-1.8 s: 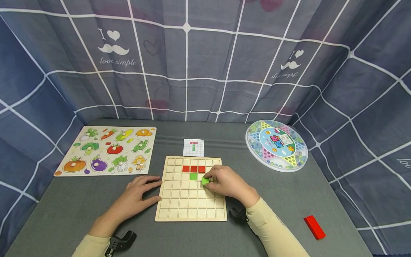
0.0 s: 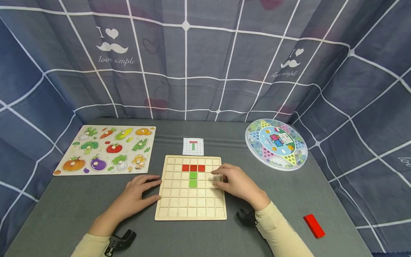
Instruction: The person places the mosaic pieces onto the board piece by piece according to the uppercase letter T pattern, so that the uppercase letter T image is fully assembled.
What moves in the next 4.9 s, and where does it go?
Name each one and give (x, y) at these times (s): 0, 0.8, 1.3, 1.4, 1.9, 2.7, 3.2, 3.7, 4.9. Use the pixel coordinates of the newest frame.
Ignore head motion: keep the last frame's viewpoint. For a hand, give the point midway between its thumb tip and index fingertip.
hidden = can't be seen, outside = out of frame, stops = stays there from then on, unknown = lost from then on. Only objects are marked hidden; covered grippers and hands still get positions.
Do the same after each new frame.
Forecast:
green square mosaic tile: hidden (241, 191) (241, 191) (241, 190) (242, 190) (242, 190) (242, 190) (242, 189) (203, 188)
right hand: (211, 180) (234, 183) (241, 187) (241, 188) (241, 189) (240, 192) (240, 193) (241, 192) (201, 190)

